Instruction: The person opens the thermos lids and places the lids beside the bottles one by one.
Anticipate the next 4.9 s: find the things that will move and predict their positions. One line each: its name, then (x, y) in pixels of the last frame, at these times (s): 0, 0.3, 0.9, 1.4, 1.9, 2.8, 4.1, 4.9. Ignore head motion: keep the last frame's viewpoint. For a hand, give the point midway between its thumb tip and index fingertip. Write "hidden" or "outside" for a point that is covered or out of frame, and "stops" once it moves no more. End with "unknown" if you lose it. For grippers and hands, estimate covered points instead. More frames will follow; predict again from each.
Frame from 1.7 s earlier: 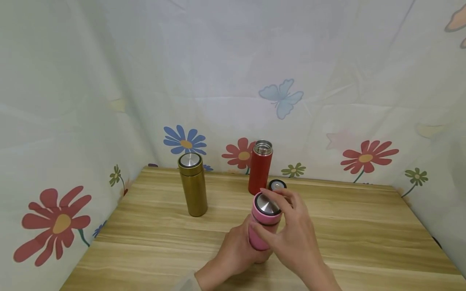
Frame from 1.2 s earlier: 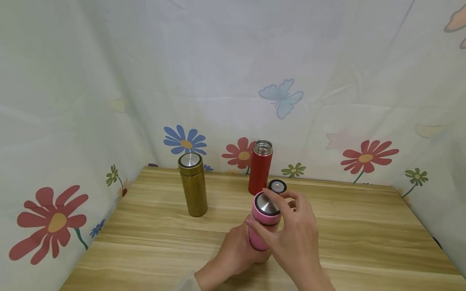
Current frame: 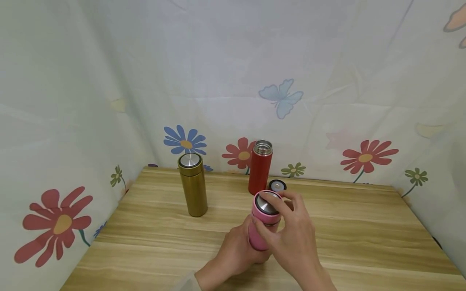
pink thermos lid: (267, 207) (267, 206) (275, 201) (283, 201) (292, 210) (294, 228) (288, 242) (287, 247)
right hand: (253, 206) (254, 205) (261, 199) (271, 196) (281, 202) (286, 224) (279, 239) (277, 246)

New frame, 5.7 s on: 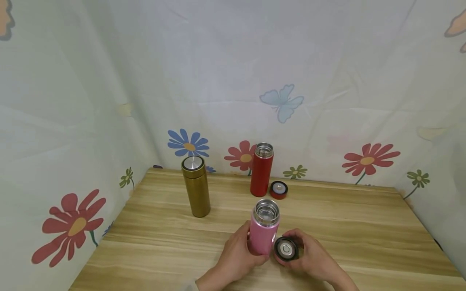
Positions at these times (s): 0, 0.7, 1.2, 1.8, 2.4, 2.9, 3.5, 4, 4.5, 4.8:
pink thermos bottle: (264, 230) (264, 227) (262, 217) (261, 202) (262, 193) (262, 190) stops
pink thermos lid: (286, 249) (286, 247) (283, 236) (282, 222) (283, 211) (283, 206) stops
left hand: (259, 238) (260, 235) (258, 226) (257, 212) (258, 200) (257, 196) stops
right hand: (277, 247) (276, 244) (274, 235) (274, 221) (274, 208) (276, 203) stops

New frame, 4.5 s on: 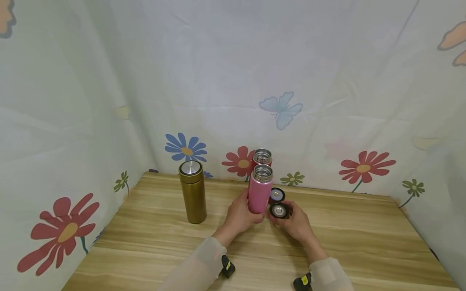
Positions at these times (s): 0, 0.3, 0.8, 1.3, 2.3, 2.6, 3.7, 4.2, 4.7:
gold thermos bottle: (194, 199) (194, 199) (194, 199) (194, 199) (194, 199) (194, 198) (194, 200) (200, 204) (212, 214)
gold thermos lid: (191, 171) (191, 171) (191, 171) (191, 171) (191, 171) (191, 170) (191, 171) (198, 175) (210, 183)
left hand: (255, 200) (253, 200) (245, 206) (227, 218) (180, 194) (183, 188) (191, 187) (198, 191) (209, 201)
right hand: (272, 209) (272, 209) (276, 211) (273, 217) (211, 201) (206, 192) (193, 190) (200, 195) (211, 204)

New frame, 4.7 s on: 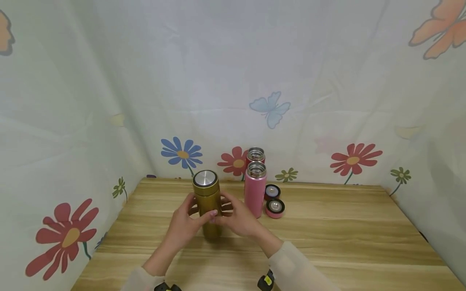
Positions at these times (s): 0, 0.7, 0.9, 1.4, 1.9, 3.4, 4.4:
gold thermos bottle: (210, 213) (232, 229) (238, 233) (251, 245) (255, 250) stops
gold thermos lid: (206, 182) (231, 197) (238, 202) (251, 216) (258, 224) stops
left hand: (207, 199) (230, 214) (236, 218) (250, 230) (256, 236) (263, 234) (262, 237)
right hand: (208, 202) (230, 220) (236, 223) (247, 235) (251, 240) (244, 220) (243, 218)

